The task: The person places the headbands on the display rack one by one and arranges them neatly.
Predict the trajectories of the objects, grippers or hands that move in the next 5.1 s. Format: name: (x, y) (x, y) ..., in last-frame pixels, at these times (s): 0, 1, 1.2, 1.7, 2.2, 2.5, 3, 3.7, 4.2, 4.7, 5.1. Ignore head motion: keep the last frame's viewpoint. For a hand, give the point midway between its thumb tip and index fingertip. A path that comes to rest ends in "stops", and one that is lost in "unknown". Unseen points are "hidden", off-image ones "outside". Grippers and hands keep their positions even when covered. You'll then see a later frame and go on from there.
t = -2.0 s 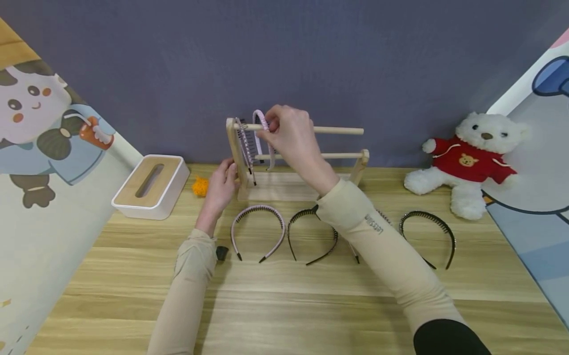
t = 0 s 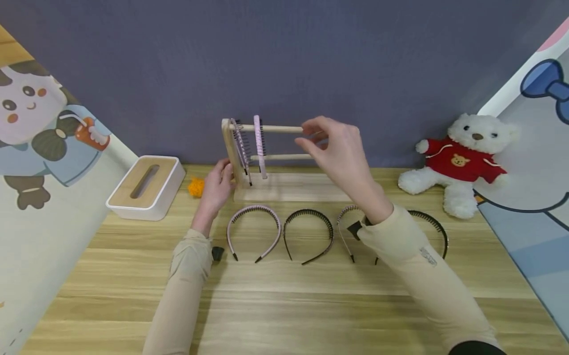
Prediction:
black rhinestone headband: (431, 228) (431, 228) (431, 228) (431, 228) (431, 228) (431, 228) (431, 228) (431, 228) (417, 230) (414, 228) (414, 225)
right hand: (301, 134) (342, 148) (353, 153) (379, 163) (402, 179) (413, 190) (428, 208) (437, 216) stops

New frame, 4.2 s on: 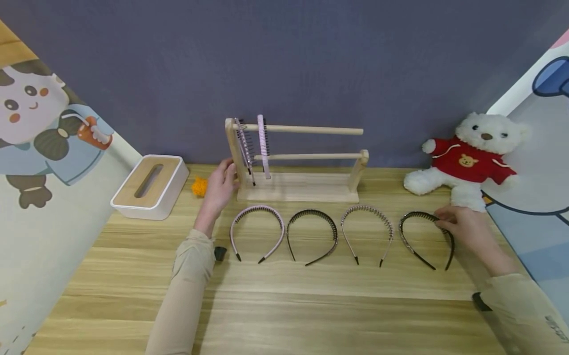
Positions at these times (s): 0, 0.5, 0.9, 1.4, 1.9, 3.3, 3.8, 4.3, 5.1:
black rhinestone headband: (428, 236) (424, 233) (425, 231) (427, 223) (428, 215) (425, 193) (419, 186) (410, 176) (392, 156)
right hand: (443, 221) (443, 221) (444, 219) (448, 211) (452, 202) (444, 180) (436, 172) (429, 167) (413, 151)

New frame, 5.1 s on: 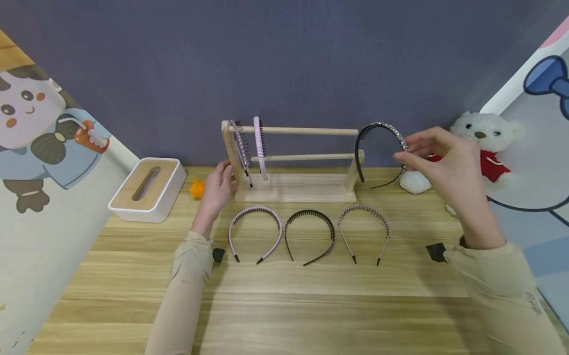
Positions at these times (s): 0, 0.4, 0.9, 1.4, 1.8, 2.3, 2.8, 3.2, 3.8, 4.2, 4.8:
black rhinestone headband: (381, 153) (372, 145) (355, 137) (333, 132) (317, 130) (297, 130) (284, 136) (281, 143) stops
right hand: (407, 150) (395, 143) (374, 137) (349, 133) (331, 134) (307, 137) (290, 144) (285, 151) (283, 152) (289, 148) (325, 156)

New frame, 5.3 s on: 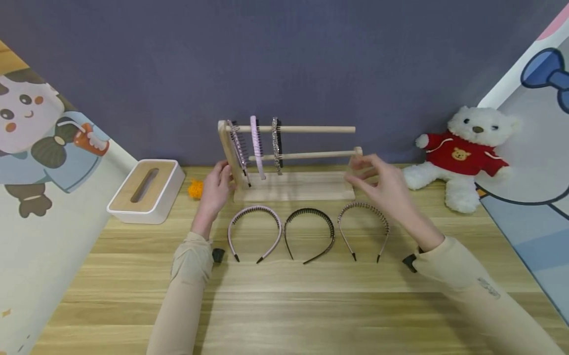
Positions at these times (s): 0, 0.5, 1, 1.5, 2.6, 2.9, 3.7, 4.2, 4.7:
thin mauve beaded headband: (364, 229) (364, 229) (364, 229) (364, 228) (363, 227) (362, 225) (363, 216) (364, 209) (367, 195)
right hand: (353, 172) (370, 192) (377, 204) (377, 210) (380, 213) (380, 211) (384, 202) (387, 197) (392, 185)

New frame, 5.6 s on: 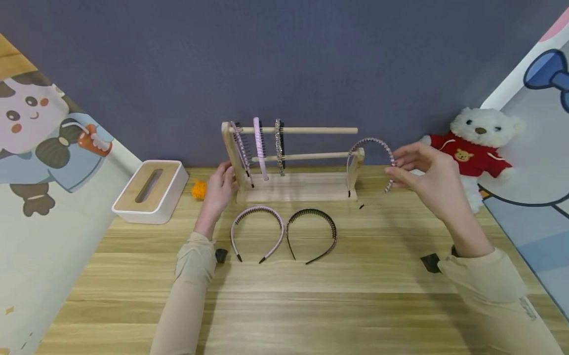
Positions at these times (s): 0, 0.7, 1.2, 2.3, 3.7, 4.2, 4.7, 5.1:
thin mauve beaded headband: (371, 170) (369, 148) (363, 141) (330, 131) (301, 144) (304, 148) stops
right hand: (394, 165) (391, 151) (383, 146) (343, 135) (308, 150) (307, 149) (312, 149) (322, 158)

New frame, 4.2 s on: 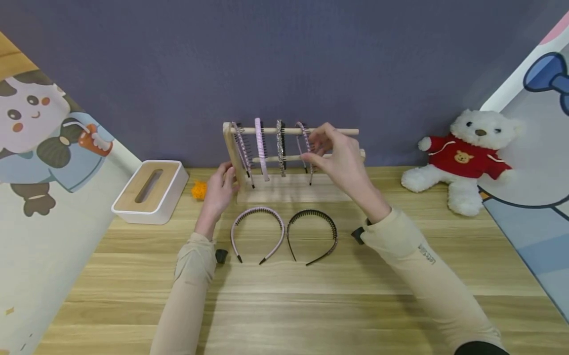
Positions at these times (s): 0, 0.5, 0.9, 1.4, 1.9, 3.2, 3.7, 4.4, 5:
dark brown toothed headband: (312, 234) (312, 234) (312, 234) (312, 234) (312, 234) (313, 234) (314, 234) (315, 231) (321, 223)
right hand: (308, 149) (313, 149) (323, 159) (329, 177) (329, 198) (331, 223) (331, 224) (334, 221) (342, 211)

